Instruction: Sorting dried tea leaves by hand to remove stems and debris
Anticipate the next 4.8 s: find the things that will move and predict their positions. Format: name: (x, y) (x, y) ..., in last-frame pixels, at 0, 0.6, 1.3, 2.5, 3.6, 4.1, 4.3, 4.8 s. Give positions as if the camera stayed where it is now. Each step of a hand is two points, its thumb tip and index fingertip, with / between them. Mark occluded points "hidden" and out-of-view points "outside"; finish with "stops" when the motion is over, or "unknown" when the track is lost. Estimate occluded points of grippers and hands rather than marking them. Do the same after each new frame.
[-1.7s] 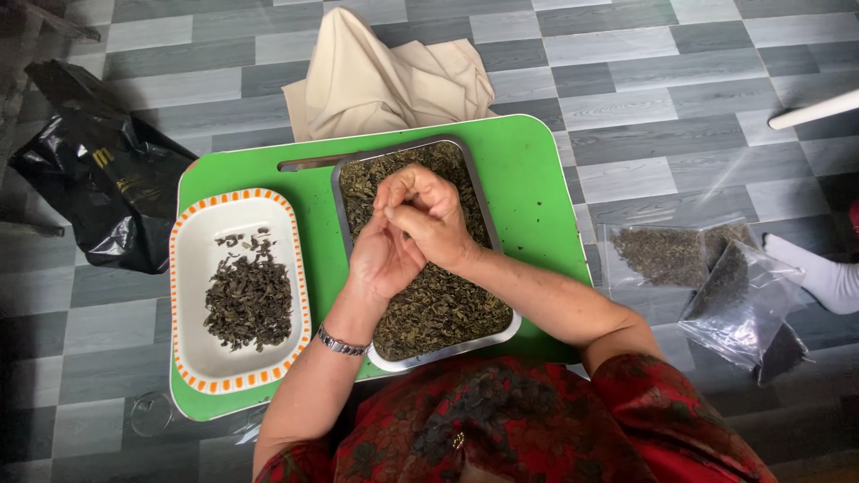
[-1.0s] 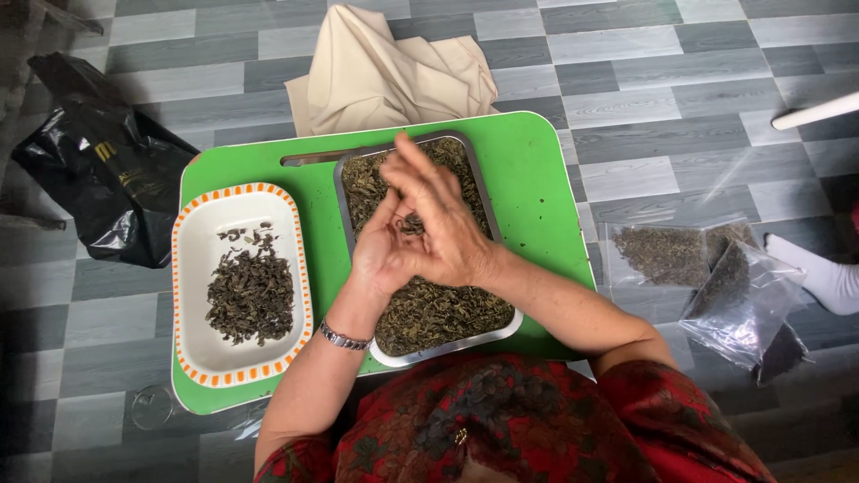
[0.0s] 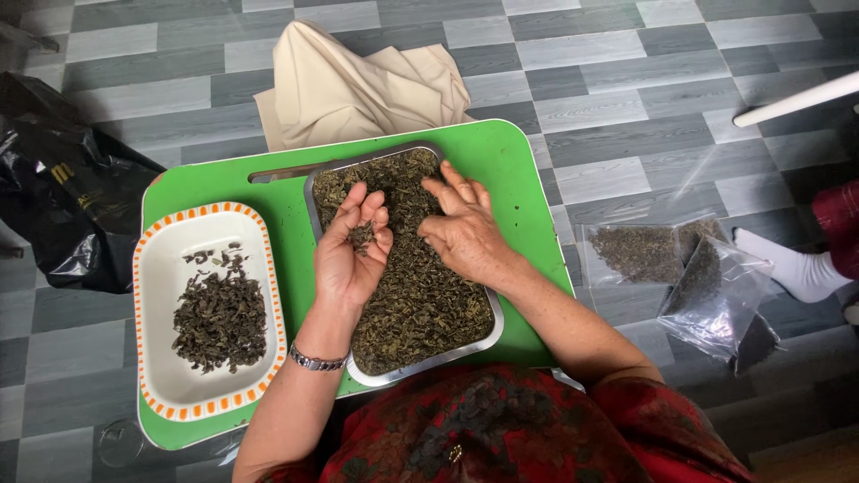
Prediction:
small handful of dried tea leaves: (361, 236) (362, 235) (361, 235) (341, 234) (343, 236) (351, 238) hidden hidden
left hand: (358, 212)/(363, 187) (356, 211)/(366, 188) (356, 207)/(366, 187) (331, 202)/(346, 192) (324, 204)/(343, 209) (337, 202)/(360, 200) (363, 207)/(379, 195) (402, 251)/(402, 238)
right hand: (427, 238)/(423, 238) (418, 249)/(414, 238) (418, 223)/(418, 218) (417, 238)/(419, 239) (416, 249)/(410, 241) (411, 239)/(411, 239) (416, 228)/(414, 227) (444, 205)/(428, 212)

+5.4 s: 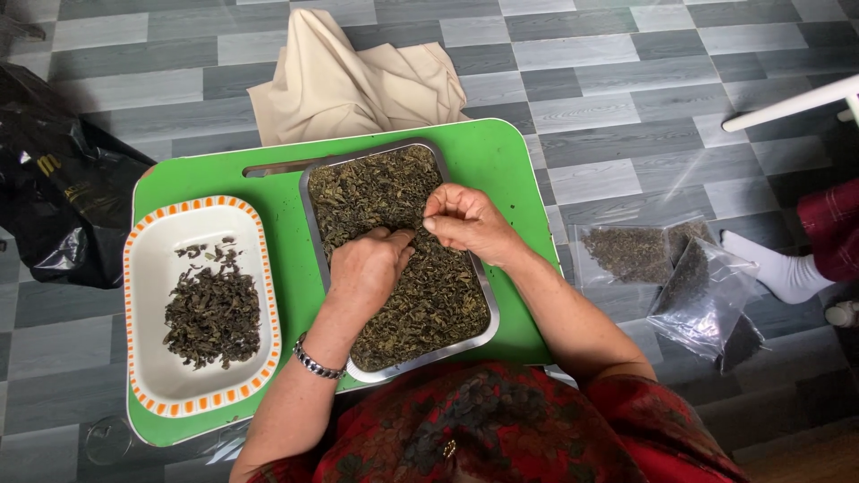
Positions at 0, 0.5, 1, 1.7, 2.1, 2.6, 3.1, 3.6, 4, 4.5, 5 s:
left hand: (410, 250)/(412, 243) (401, 251)/(403, 239) (404, 249)/(399, 253) (406, 225)/(405, 222) (388, 210)/(406, 217) (338, 205)/(350, 200) (327, 203)/(338, 191) (362, 208)/(373, 201) (417, 231)/(409, 215) (416, 228)/(408, 219) (387, 211)/(396, 223)
right hand: (427, 226)/(427, 216) (438, 250)/(430, 245) (429, 253)/(421, 254) (424, 215)/(420, 219) (424, 220)/(420, 214) (415, 227)/(415, 226) (391, 247)/(385, 239) (407, 227)/(408, 234) (415, 215)/(419, 231) (412, 216)/(416, 234) (420, 205)/(410, 214)

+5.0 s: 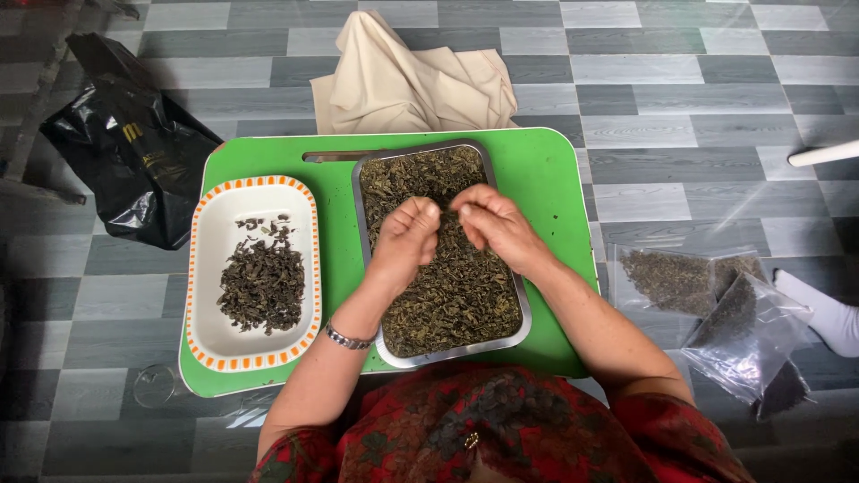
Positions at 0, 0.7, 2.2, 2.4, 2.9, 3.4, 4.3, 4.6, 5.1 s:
left hand: (432, 206)/(440, 218) (429, 213)/(436, 219) (356, 235)/(334, 200) (407, 214)/(390, 175) (431, 213)/(432, 210) (421, 202)/(423, 198) (464, 249)/(451, 235) (458, 250)/(451, 238) (451, 224)/(450, 224)
right hand: (465, 204)/(454, 212) (441, 231)/(428, 221) (480, 189)/(478, 168) (484, 192)/(489, 154) (488, 198)/(482, 194) (458, 243)/(454, 237) (472, 246)/(467, 243) (479, 250)/(477, 244) (478, 252)/(474, 244)

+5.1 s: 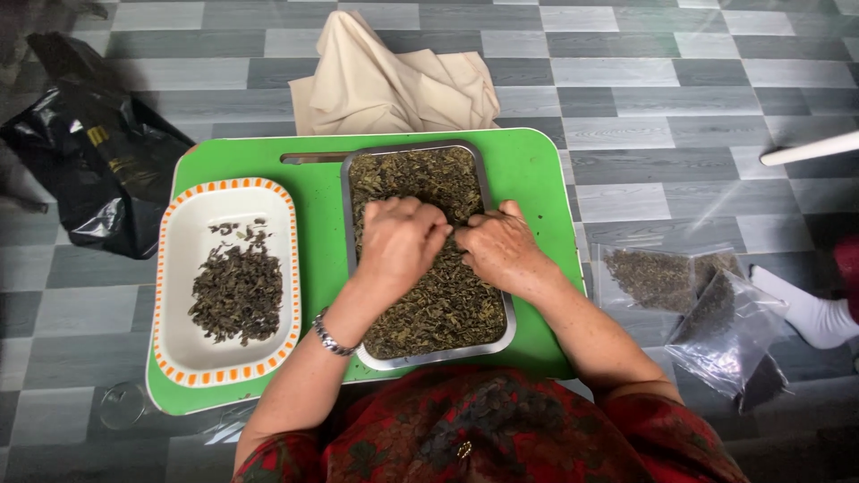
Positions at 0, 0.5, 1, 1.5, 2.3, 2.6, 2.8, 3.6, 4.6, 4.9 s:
pinch of dark tea leaves and stems: hidden hidden hidden hidden hidden hidden hidden (392, 198) (378, 211) hidden
left hand: (441, 230)/(441, 230) (419, 208)/(418, 206) (393, 196)/(393, 180) (369, 178)/(369, 167) (398, 221)/(400, 215) (404, 218)/(405, 218) (415, 211)/(415, 213) (387, 196)/(386, 192) (379, 195)/(388, 180) (403, 206)/(406, 198)
right hand: (469, 257)/(464, 250) (465, 241)/(468, 248) (450, 252)/(443, 251) (447, 236)/(441, 237) (462, 211)/(457, 203) (469, 203)/(458, 197) (466, 203)/(453, 201) (445, 228)/(439, 228) (430, 234)/(425, 235) (443, 228)/(442, 230)

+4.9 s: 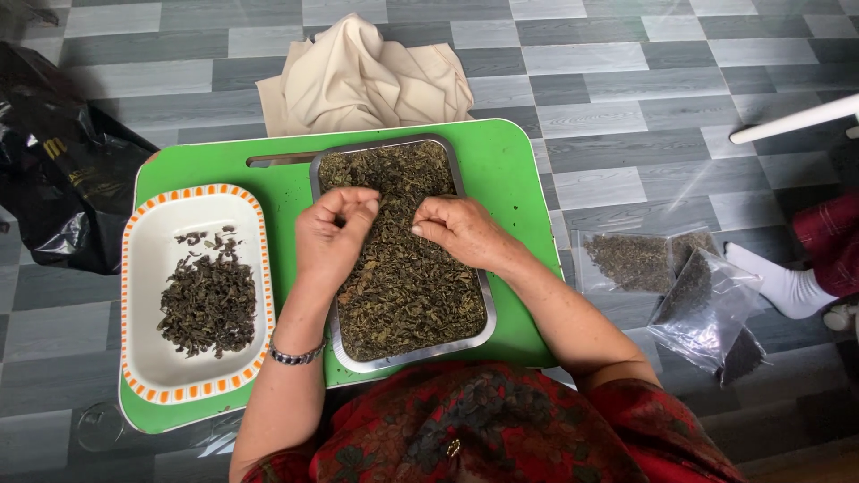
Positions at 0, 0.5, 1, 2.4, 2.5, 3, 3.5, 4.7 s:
left hand: (374, 204)/(376, 196) (376, 209)/(380, 202) (380, 211)/(384, 204) (402, 245)/(403, 243) (400, 237)/(404, 240) (358, 200)/(364, 196) (374, 214)/(378, 207) (434, 277)/(442, 272)
right hand: (416, 224)/(416, 227) (433, 206)/(423, 209) (411, 233)/(406, 231) (432, 230)/(422, 224) (427, 225)/(418, 222) (425, 212)/(416, 216) (426, 219)/(424, 220) (442, 204)/(431, 213)

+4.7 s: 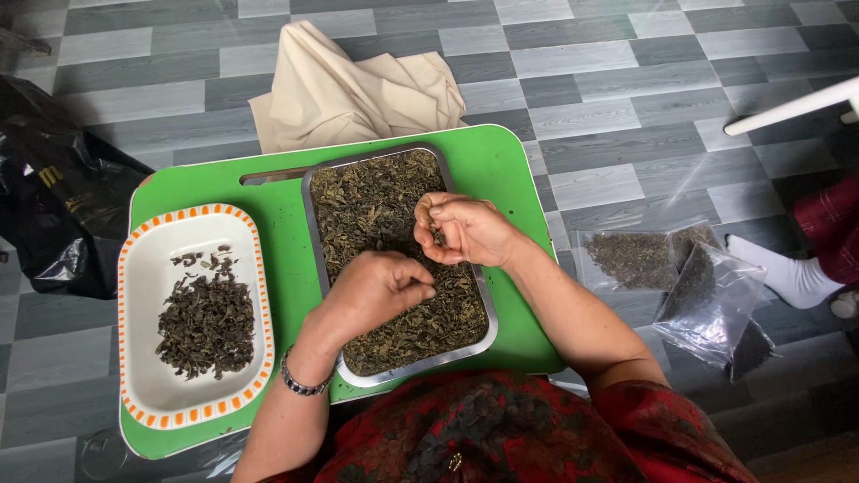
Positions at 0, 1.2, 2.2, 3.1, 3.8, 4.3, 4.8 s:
left hand: (427, 285)/(435, 280) (380, 237)/(388, 239) (357, 237)/(362, 231) (375, 248)/(374, 243) (375, 252)/(376, 255) (339, 211)/(335, 213) (341, 217)/(340, 203)
right hand: (432, 212)/(422, 221) (436, 306)/(428, 300) (417, 230)/(403, 236) (410, 239)/(397, 242) (416, 225)/(408, 232) (389, 247)/(379, 249) (361, 253)/(364, 247)

